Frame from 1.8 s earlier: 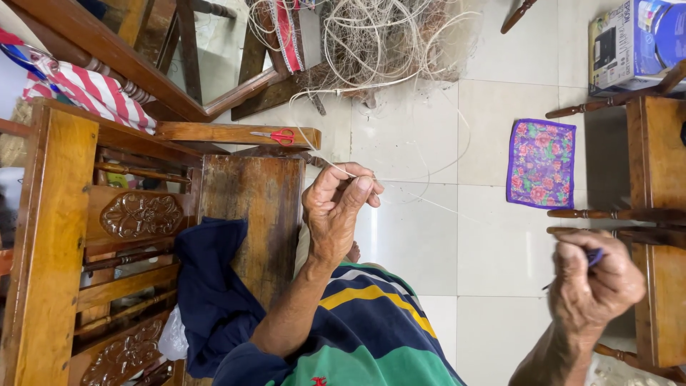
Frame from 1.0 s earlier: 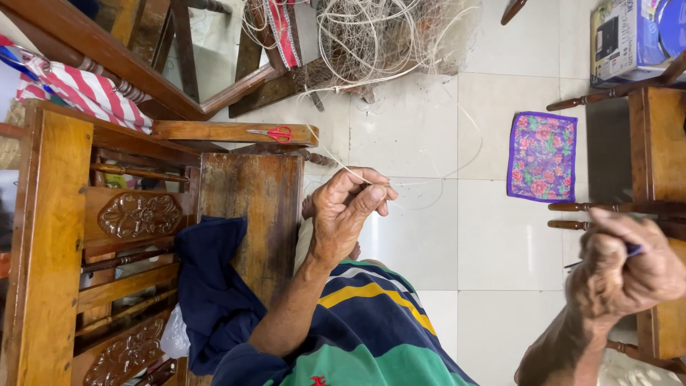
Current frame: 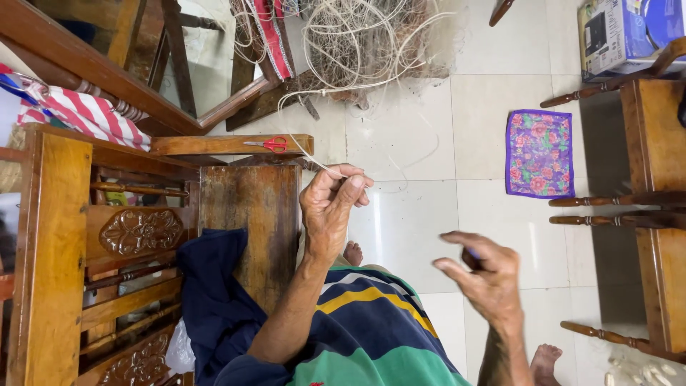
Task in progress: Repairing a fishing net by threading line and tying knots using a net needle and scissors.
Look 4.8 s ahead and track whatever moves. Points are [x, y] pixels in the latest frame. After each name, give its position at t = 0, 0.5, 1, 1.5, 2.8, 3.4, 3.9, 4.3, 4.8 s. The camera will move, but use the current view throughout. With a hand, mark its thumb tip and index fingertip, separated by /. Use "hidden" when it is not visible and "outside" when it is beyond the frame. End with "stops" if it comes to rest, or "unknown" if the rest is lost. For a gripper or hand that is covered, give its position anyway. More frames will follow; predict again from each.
red-handled scissors: [270, 144] [270, 144] [270, 144] [270, 144] [270, 144] [270, 141] [282, 157] [316, 216] [332, 249]
purple net needle: [472, 253] [437, 259] [399, 228] [385, 202] [274, 172] [273, 184] [273, 194] [267, 208] [328, 226]
white net cord: [309, 155] [291, 93] hidden hidden hidden hidden hidden hidden hidden
left hand: [358, 179]/[360, 176] [360, 161]/[365, 149] [369, 203]/[369, 181] [365, 212]/[368, 191] [264, 178]/[274, 179] [264, 186]/[278, 188] [268, 200]/[276, 197] [264, 213]/[276, 210] [325, 234]/[330, 228]
right hand: [438, 263]/[444, 242] [415, 259]/[414, 262] [382, 225]/[379, 231] [379, 201]/[366, 204] [284, 140]/[280, 122] [266, 143]/[268, 129] [283, 156]/[279, 150] [313, 225]/[307, 211] [336, 275]/[330, 258]

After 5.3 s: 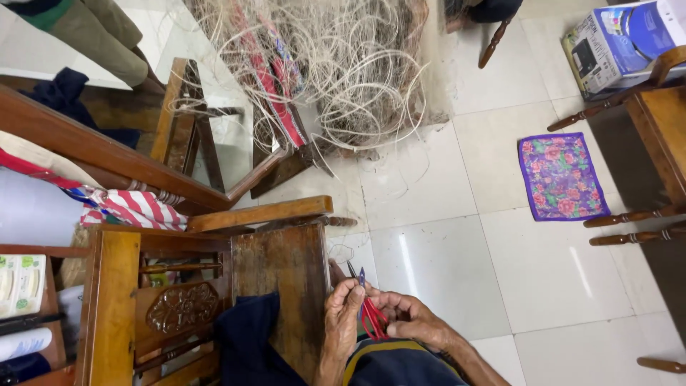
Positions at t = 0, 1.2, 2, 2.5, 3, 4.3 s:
red-handled scissors: [369, 309] [382, 317] [398, 257] [383, 237] [382, 226] [433, 272]
purple net needle: [361, 279] [358, 290] [277, 358] [260, 379] outside [325, 232]
left hand: [361, 288]/[370, 290] [358, 299]/[370, 292] [280, 361]/[293, 352] [262, 382]/[274, 372] outside/[265, 380] [337, 234]/[337, 229]
right hand: [387, 331]/[371, 310] [383, 339]/[371, 321] [406, 294]/[380, 258] [388, 270]/[362, 235] [389, 263]/[361, 229] [419, 297]/[429, 259]

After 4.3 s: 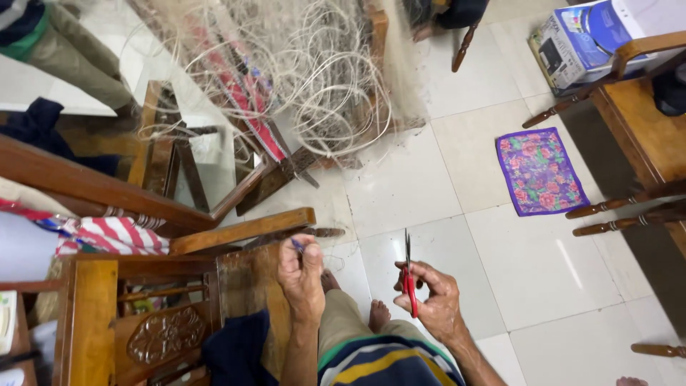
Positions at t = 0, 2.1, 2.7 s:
red-handled scissors: [409, 279] [395, 263] [395, 269]
purple net needle: [298, 247] [281, 185] [252, 209]
left hand: [309, 248]/[310, 244] [286, 183]/[294, 186] [275, 207]/[273, 190]
right hand: [394, 304]/[402, 266] [384, 259]/[397, 257] [374, 270]/[394, 254]

